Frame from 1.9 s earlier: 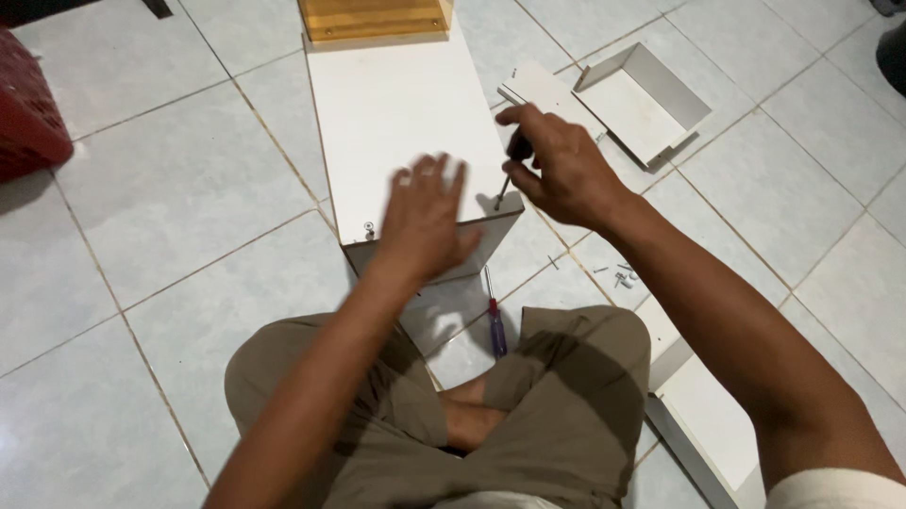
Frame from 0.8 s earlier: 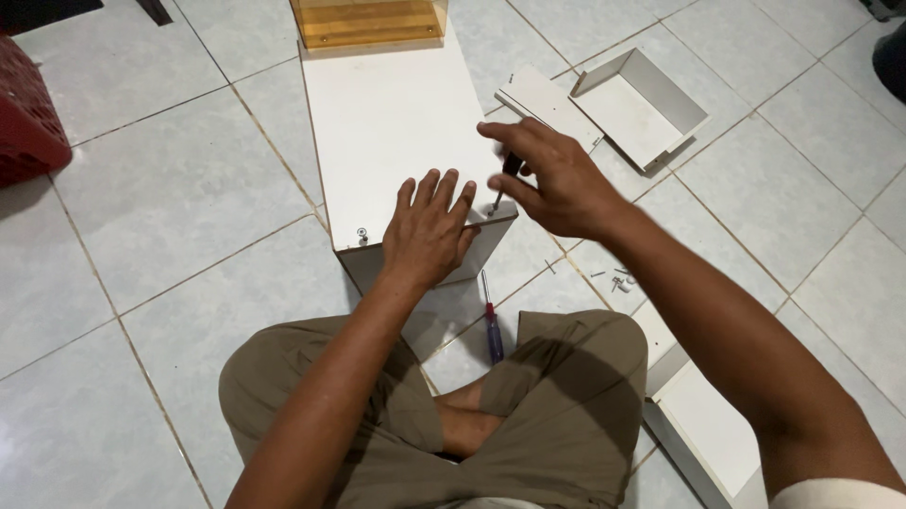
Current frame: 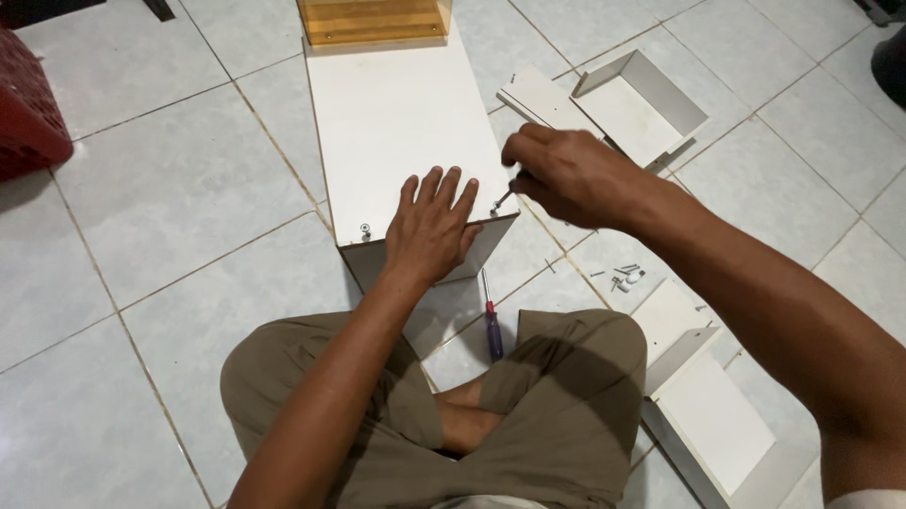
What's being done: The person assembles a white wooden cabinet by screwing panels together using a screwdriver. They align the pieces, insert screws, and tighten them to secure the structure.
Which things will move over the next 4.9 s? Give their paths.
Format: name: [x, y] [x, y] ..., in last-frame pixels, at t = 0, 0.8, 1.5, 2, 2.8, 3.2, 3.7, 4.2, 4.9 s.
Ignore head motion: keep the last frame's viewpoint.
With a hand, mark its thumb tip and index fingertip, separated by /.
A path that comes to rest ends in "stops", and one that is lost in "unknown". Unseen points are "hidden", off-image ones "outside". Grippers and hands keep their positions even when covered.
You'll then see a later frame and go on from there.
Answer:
left hand: [476, 231]/[471, 182] [474, 233]/[470, 183] [476, 230]/[471, 183] [477, 231]/[472, 182] [477, 232]/[472, 184] [479, 232]/[473, 184] [478, 233]/[472, 183] [480, 234]/[474, 184] [464, 240]/[452, 191]

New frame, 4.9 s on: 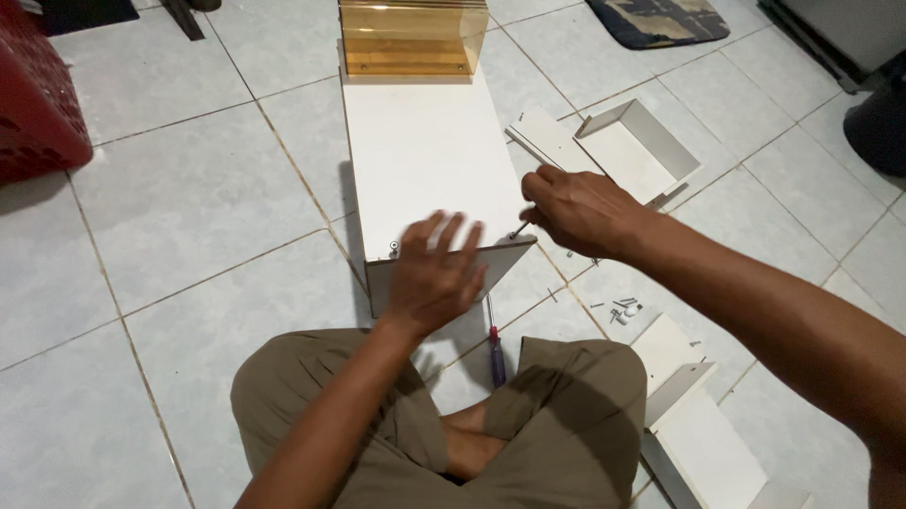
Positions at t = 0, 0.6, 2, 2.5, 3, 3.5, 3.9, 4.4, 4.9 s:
black-handled screwdriver: [532, 216] [527, 213] [531, 211] [533, 210] [540, 209] [535, 210] [537, 210] [538, 209] [438, 211]
left hand: [484, 263]/[477, 216] [418, 263]/[394, 192] [422, 260]/[394, 187] [423, 263]/[397, 190] [425, 261]/[397, 188] [424, 260]/[397, 188] [424, 259]/[397, 187] [423, 259]/[396, 187] [428, 253]/[398, 187]
right hand: [526, 217]/[541, 200] [519, 210]/[537, 203] [533, 205]/[541, 198] [533, 202]/[547, 195] [547, 212]/[561, 199] [544, 201]/[555, 191] [548, 205]/[569, 203] [535, 210]/[554, 207] [443, 218]/[439, 205]

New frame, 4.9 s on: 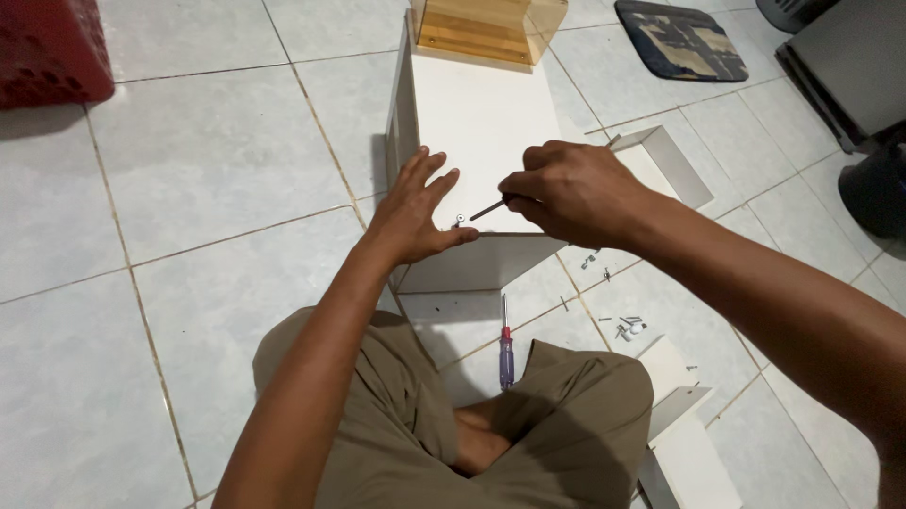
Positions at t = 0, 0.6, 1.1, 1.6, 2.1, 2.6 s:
black-handled screwdriver: [507, 199] [489, 199] [478, 193] [479, 200] [471, 179] [492, 177]
left hand: [476, 242]/[452, 172] [478, 244]/[453, 173] [475, 242]/[453, 170] [484, 228]/[458, 151] [481, 189]/[474, 132] [509, 177]/[515, 157]
right hand: [512, 207]/[508, 195] [495, 204]/[503, 198] [486, 190]/[459, 167] [476, 192]/[478, 169] [465, 191]/[484, 159] [496, 227]/[515, 200]

